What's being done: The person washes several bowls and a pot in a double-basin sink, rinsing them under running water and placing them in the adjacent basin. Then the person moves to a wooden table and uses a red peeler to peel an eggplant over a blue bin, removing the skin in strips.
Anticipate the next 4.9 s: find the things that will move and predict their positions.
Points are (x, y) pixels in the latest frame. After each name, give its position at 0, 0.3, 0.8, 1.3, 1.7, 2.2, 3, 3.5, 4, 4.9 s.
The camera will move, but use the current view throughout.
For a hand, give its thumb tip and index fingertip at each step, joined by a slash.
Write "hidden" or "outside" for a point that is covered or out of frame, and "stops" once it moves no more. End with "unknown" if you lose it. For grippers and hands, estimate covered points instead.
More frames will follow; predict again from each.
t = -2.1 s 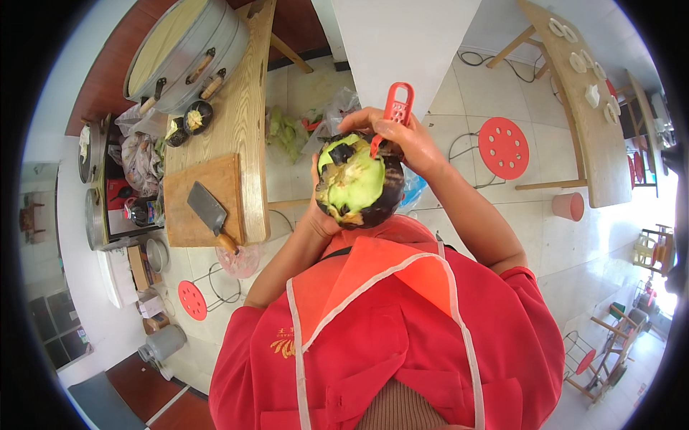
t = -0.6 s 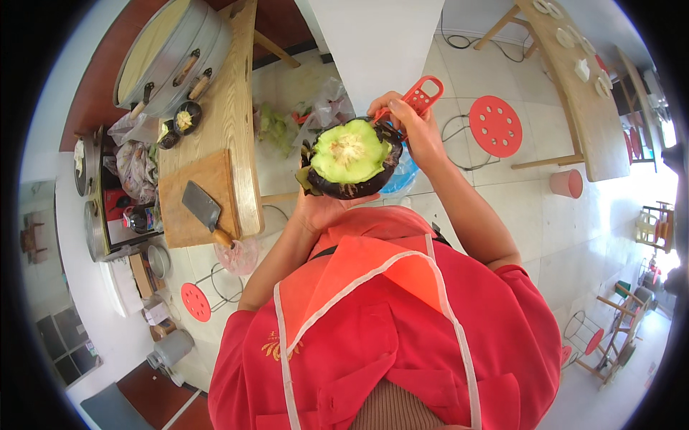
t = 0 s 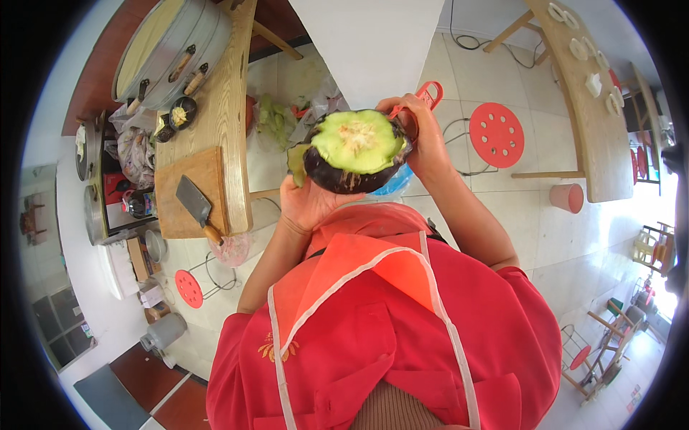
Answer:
round purple eggplant: (355, 152) (358, 130) (351, 126) (348, 146) (351, 161) (354, 158) (368, 172) (375, 177) (370, 180) (378, 167)
red peeler: (418, 102) (434, 109) (425, 101) (409, 103) (401, 115) (408, 115) (402, 111) (390, 106) (381, 104) (400, 106)
left hand: (295, 161)/(334, 140) (330, 154)/(353, 123) (310, 129)/(353, 110) (297, 151)/(353, 127) (298, 161)/(355, 141) (298, 181)/(343, 130) (311, 170)/(358, 146) (319, 162)/(369, 146) (328, 147)/(373, 141) (346, 171)/(374, 161)
right hand: (406, 100)/(389, 112) (420, 103)/(405, 106) (408, 98)/(398, 104) (391, 104)/(380, 116) (384, 120)/(380, 131) (403, 114)/(387, 110) (390, 111)/(387, 118) (378, 107)/(377, 119) (372, 104)/(375, 120) (389, 107)/(391, 115)

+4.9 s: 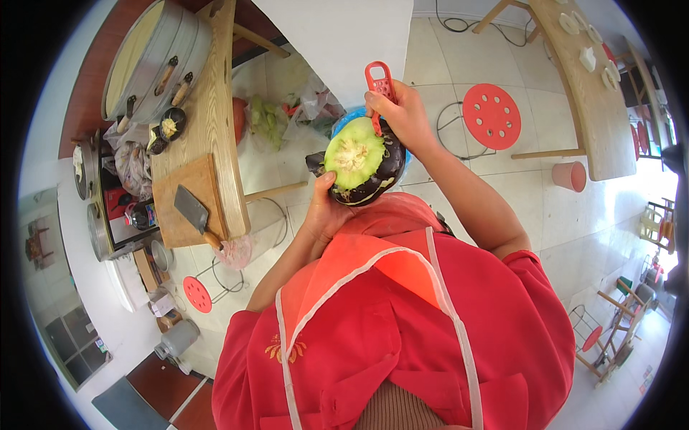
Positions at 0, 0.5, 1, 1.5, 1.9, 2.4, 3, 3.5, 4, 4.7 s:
round purple eggplant: (364, 160) (368, 169) (364, 153) (359, 158) (370, 165) (386, 176) (372, 161) (374, 171) (372, 173) (370, 156)
red peeler: (379, 95) (366, 105) (385, 92) (363, 106) (357, 106) (354, 118) (383, 99) (369, 106) (373, 106) (381, 101)
left hand: (329, 168)/(360, 154) (337, 182)/(361, 164) (314, 154)/(343, 142) (339, 164)/(358, 151) (349, 172)/(362, 154) (363, 171)/(377, 157) (347, 156)/(372, 152) (348, 168)/(371, 163) (349, 171)/(369, 162) (334, 155)/(362, 147)
right hand: (367, 97)/(372, 105) (359, 104)/(365, 123) (374, 94)/(373, 102) (352, 109)/(359, 114) (347, 107)/(353, 123) (347, 117)/(355, 134) (375, 99)/(374, 114) (363, 105)/(371, 123) (367, 104)/(371, 121) (371, 103)/(370, 118)

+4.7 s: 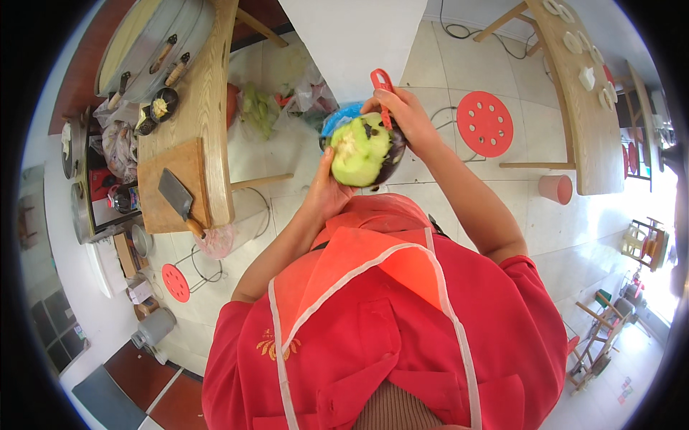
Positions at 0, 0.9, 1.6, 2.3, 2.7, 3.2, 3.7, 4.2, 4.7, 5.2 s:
round purple eggplant: (365, 150) (377, 160) (399, 171) (368, 148) (369, 151) (378, 147) (388, 145) (377, 146) (365, 143) (337, 134)
red peeler: (383, 96) (375, 101) (385, 100) (408, 141) (393, 141) (403, 138) (408, 143) (398, 148) (389, 137) (424, 126)
left hand: (330, 146)/(357, 141) (351, 151)/(372, 142) (376, 163)/(390, 146) (350, 136)/(357, 130) (353, 136)/(356, 132) (355, 141)/(361, 140) (346, 119)/(359, 126) (361, 140)/(362, 140) (354, 143)/(353, 132) (327, 129)/(332, 132)
right hand: (373, 97)/(371, 112) (369, 99)/(372, 116) (379, 101)/(380, 115) (409, 134)/(401, 141) (392, 136)/(384, 135) (404, 144)/(393, 138) (408, 141)/(398, 136) (397, 144)/(392, 136) (385, 132)/(377, 125) (425, 131)/(429, 127)

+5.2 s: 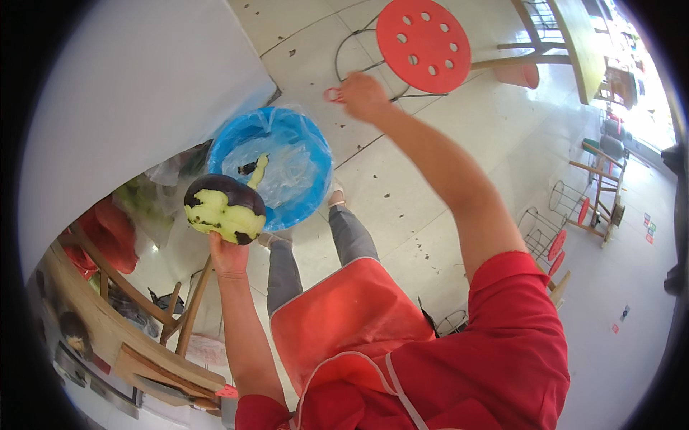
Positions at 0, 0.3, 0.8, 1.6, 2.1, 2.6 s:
round purple eggplant: (225, 209) (226, 222) (220, 233) (228, 223) (215, 231) (221, 211)
red peeler: (338, 96) (365, 84) hidden hidden (408, 210) hidden
red round stool with wire legs: (417, 48) (417, 48) (421, 109) (416, 227) (415, 241) hidden
left hand: (208, 223)/(219, 205) (215, 247)/(211, 221) (203, 256)/(210, 226) (214, 244)/(220, 216) (208, 249)/(207, 223) (216, 228)/(214, 206)
right hand: (344, 104)/(346, 92) (371, 83)/(374, 77) (424, 174)/(427, 172) (398, 256)/(395, 249) (408, 219)/(412, 217) (428, 202)/(431, 204)

